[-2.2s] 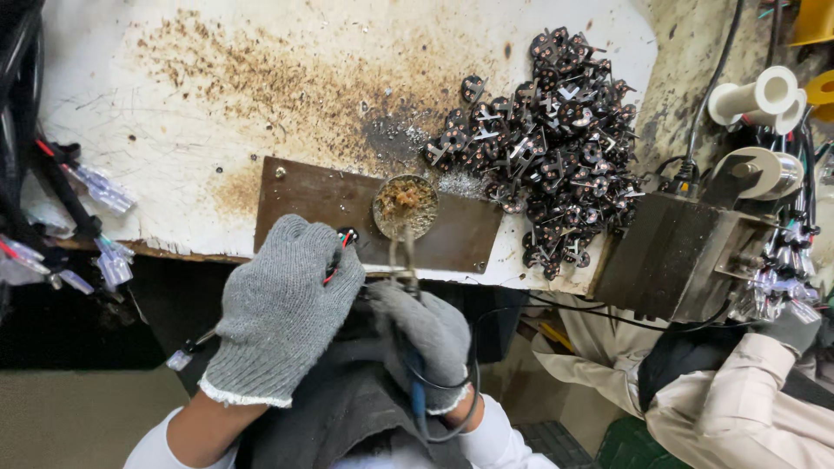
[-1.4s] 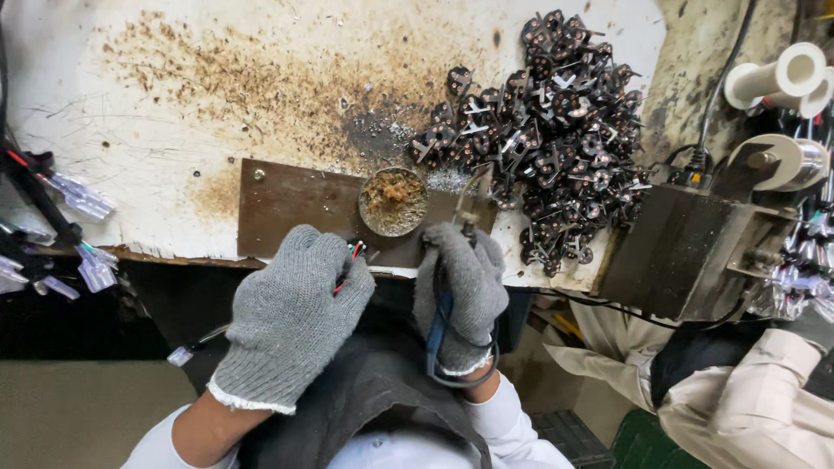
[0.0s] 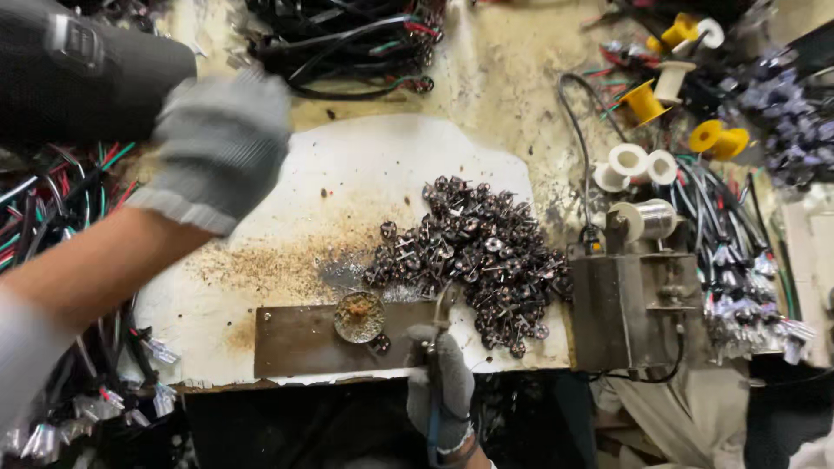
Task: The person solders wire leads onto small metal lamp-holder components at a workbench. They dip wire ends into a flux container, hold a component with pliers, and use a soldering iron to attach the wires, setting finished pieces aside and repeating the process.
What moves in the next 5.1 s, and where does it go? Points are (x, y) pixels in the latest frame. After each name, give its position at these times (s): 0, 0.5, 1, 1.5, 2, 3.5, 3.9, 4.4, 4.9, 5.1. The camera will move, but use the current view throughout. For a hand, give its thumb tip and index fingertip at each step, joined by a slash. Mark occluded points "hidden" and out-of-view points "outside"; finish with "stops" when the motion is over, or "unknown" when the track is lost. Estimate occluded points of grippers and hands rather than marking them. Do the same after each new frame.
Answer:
soldering iron with blue handle: (435, 371) (507, 375) (505, 370) (469, 403) (464, 407) (456, 408) (449, 433) (441, 384) (406, 394) (429, 405)
black cable with red, green and white leads: hidden hidden (387, 427) (397, 456) (359, 444) (364, 433) (349, 407) (335, 371) (328, 399) (330, 399)
small round lamp-holder component: (379, 344) (379, 344) (379, 344) (379, 344) (379, 344) (379, 344) (379, 344) (379, 344) (368, 357) (361, 368)
left hand: (269, 128)/(246, 118) (66, 287)/(33, 308) (306, 463)/(314, 452) outside (356, 451)/(370, 453) (386, 423)/(375, 409) (361, 389)/(356, 383) (352, 345)/(346, 346) (346, 376)/(340, 370) (350, 381)/(345, 372)
right hand: (407, 364)/(424, 331) (469, 355)/(486, 336) (464, 397)/(488, 353) (431, 414)/(448, 369) (437, 403)/(467, 353) (409, 405)/(439, 355) (416, 421)/(442, 385) (412, 369)/(426, 346) (385, 375)/(387, 357) (401, 385)/(406, 365)

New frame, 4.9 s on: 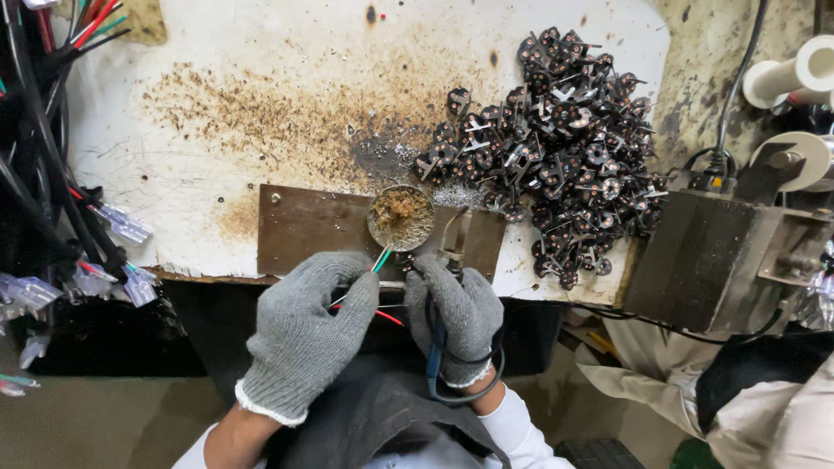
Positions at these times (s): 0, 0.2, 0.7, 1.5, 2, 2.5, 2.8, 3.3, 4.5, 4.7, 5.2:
soldering iron with blue handle: (440, 306) (463, 321) (494, 349) (503, 340) (506, 344) (488, 353) (473, 348) (473, 345) (480, 329) (491, 332) (465, 339)
black cable with red, green and white leads: (349, 300) (352, 300) (366, 310) (365, 309) (366, 311) (370, 311) (368, 309) (368, 309) (375, 308) (381, 305) (383, 299)
left hand: (372, 276)/(365, 267) (377, 283)/(371, 271) (389, 299)/(380, 285) (388, 301)/(373, 291) (388, 303)/(374, 294) (390, 302)/(373, 296) (390, 298)/(376, 287) (393, 300)/(375, 290) (395, 306)/(375, 298) stops
right hand: (415, 278)/(424, 261) (432, 292)/(442, 272) (458, 338)/(461, 313) (461, 329)/(460, 307) (464, 318)/(467, 307) (453, 334)/(458, 313) (440, 353)/(450, 315) (445, 333)/(450, 309) (465, 321)/(478, 279) (478, 332)/(509, 287) (437, 287)/(436, 259)

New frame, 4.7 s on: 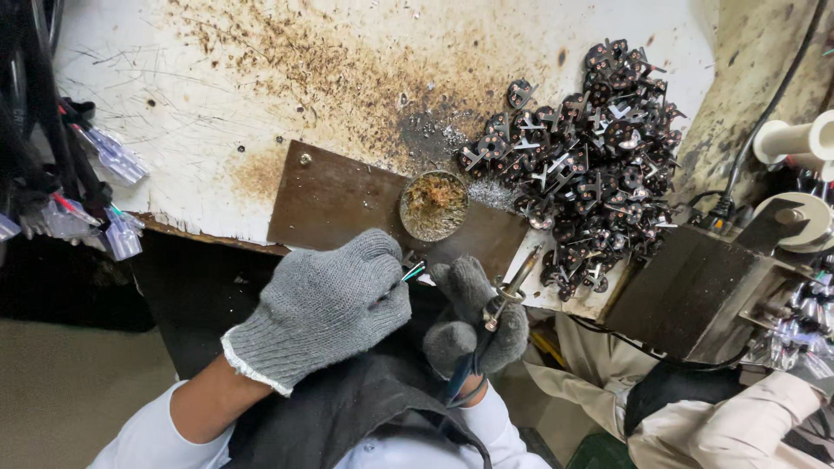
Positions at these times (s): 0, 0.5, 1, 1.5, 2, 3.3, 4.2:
soldering iron with blue handle: (485, 332) (454, 335) (505, 333) (472, 329) (482, 283) (438, 307) (436, 317)
black cable with red, green and white leads: (388, 292) (391, 286) (381, 298) (403, 314) (384, 268) (360, 268) (371, 281)
small round lamp-holder component: (413, 266) (413, 266) (406, 265) (428, 289) (422, 254) (401, 263) (405, 264)
left hand: (405, 295)/(385, 283) (406, 296)/(382, 282) (392, 330)/(389, 292) (411, 347)/(408, 321) (403, 259)/(394, 257) (386, 252)/(373, 248) (401, 278)/(389, 266)
right hand: (473, 331)/(508, 291) (436, 279)/(436, 250) (455, 317)/(479, 303) (420, 338)/(472, 305) (455, 258)/(497, 236) (404, 280)/(437, 286) (411, 274)/(425, 280)

